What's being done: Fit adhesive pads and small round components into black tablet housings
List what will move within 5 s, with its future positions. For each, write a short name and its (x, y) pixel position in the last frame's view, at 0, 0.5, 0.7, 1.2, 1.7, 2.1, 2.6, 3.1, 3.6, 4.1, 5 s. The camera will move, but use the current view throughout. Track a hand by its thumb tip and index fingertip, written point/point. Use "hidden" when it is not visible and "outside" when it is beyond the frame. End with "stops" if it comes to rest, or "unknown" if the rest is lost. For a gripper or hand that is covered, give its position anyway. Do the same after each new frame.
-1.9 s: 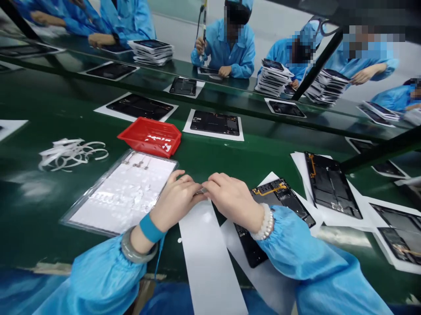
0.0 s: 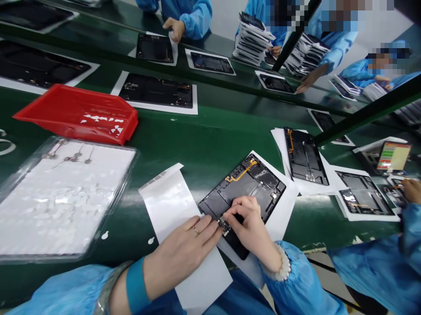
small round wired component: hidden hidden hidden hidden hidden hidden hidden hidden (26, 273) (61, 234) (168, 226)
left hand: (210, 237)/(221, 232) (210, 239)/(222, 231) (210, 238)/(221, 232) (216, 234)/(221, 232) (222, 232)/(222, 230) (224, 234)/(222, 224) (188, 238)/(181, 234) (57, 157)/(71, 161) (46, 273)/(69, 266) (42, 259)/(52, 244) (155, 238)/(166, 237)
right hand: (226, 213)/(226, 220) (227, 213)/(226, 220) (226, 213)/(226, 220) (241, 199)/(241, 195) (240, 199)/(239, 197) (240, 199)/(239, 197) (240, 202)/(240, 199) (239, 202)/(240, 197) (15, 285)/(45, 272) (47, 247)/(85, 240) (171, 231)/(171, 233)

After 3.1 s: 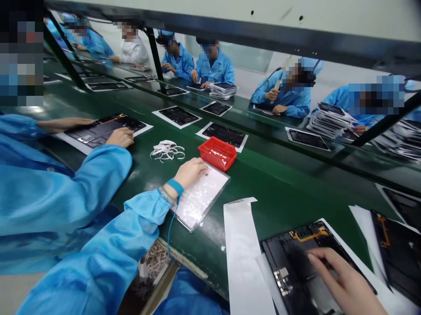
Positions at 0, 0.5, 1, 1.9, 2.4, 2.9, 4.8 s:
black tablet housing on paper: (401, 258) (401, 258) (401, 258) (401, 258) (401, 258) (401, 258) (358, 178)
small round wired component: hidden (212, 217) (216, 208) (260, 236) (363, 294) (354, 293) hidden
left hand: (207, 169)/(208, 172) (215, 222)/(228, 224) (210, 215)/(217, 210) (256, 239)/(255, 245) (293, 307)/(298, 280) (279, 297)/(287, 290) unknown
right hand: (309, 259)/(308, 258) (214, 220)/(210, 222) (212, 211)/(215, 217) (261, 242)/(259, 244) (361, 292)/(359, 302) (358, 295)/(355, 299) (387, 185)/(398, 186)

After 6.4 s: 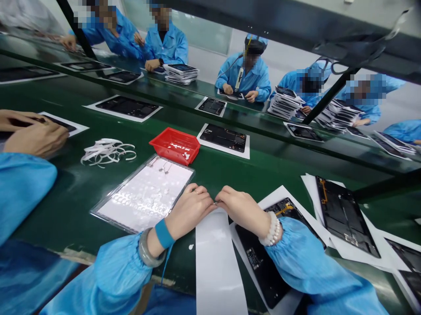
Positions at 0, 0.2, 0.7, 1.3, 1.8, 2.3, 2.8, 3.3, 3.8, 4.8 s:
white adhesive backing sheet: (218, 264) (218, 264) (214, 237) stops
left hand: (218, 203)/(210, 208) (216, 202)/(208, 208) (243, 257)/(251, 256) (238, 256)/(249, 256) (238, 257)/(249, 257) (240, 254)/(250, 255) (242, 262)/(253, 260) (253, 256)/(254, 259) (255, 258)/(254, 257) (253, 259)/(255, 256)
right hand: (219, 202)/(218, 204) (222, 202)/(222, 206) (262, 241)/(264, 249) (259, 244)/(259, 254) (260, 245)/(259, 254) (260, 244)/(260, 253) (258, 244)/(258, 254) (279, 230)/(274, 228) (275, 233)/(272, 232) (275, 233)/(271, 234)

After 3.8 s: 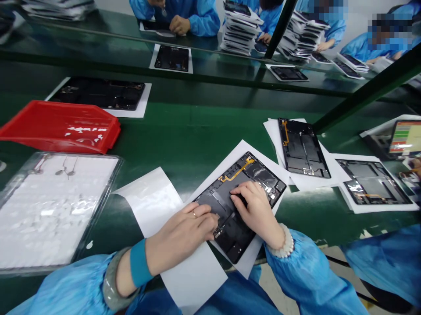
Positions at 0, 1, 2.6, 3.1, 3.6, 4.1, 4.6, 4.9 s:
small round wired component: hidden hidden hidden hidden (17, 175) outside (14, 233) (23, 228)
left hand: (214, 229)/(212, 230) (214, 230)/(213, 228) (67, 169)/(58, 166) (75, 165)/(69, 159) outside/(26, 182) outside/(2, 259) outside (11, 252)/(27, 234)
right hand: (234, 196)/(232, 195) (234, 196)/(232, 197) (227, 204)/(229, 197) (110, 232)/(123, 238) outside/(30, 185) outside/(37, 250) outside/(55, 234) (46, 228)/(49, 237)

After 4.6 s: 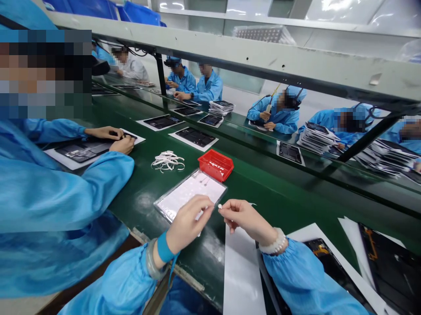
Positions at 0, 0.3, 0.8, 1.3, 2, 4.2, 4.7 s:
black tablet housing on paper: (393, 270) (393, 270) (393, 270) (393, 270) (393, 270) (396, 278) (368, 280)
small round wired component: (220, 207) (219, 206) (217, 211) (254, 233) (357, 312) hidden hidden
left hand: (211, 208)/(215, 206) (215, 213)/(220, 210) (208, 203)/(211, 202) (251, 236)/(249, 246) (249, 282)/(264, 283) unknown
right hand: (216, 211)/(224, 216) (221, 211)/(220, 216) (219, 216)/(221, 222) (255, 234)/(253, 238) (359, 312)/outside outside unknown

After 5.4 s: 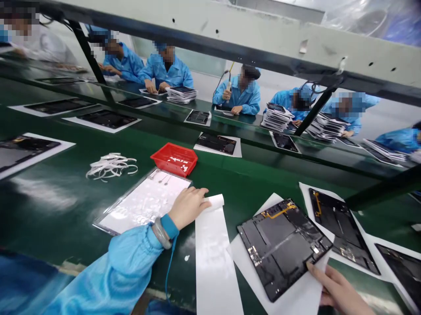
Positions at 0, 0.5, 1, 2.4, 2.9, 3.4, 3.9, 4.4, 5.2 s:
white adhesive backing sheet: (214, 258) (215, 265) (214, 270) (220, 231) stops
left hand: (209, 202)/(208, 195) (208, 208)/(211, 203) (209, 211)/(214, 201) (238, 255)/(252, 256) (245, 265)/(251, 263) (254, 256)/(254, 255) (254, 258)/(254, 255) (255, 259)/(254, 254) (256, 263)/(251, 261)
right hand: (307, 260)/(312, 272) (225, 209)/(220, 210) (212, 212)/(212, 214) (259, 243)/(257, 250) (258, 243)/(257, 250) (269, 231)/(270, 227) stops

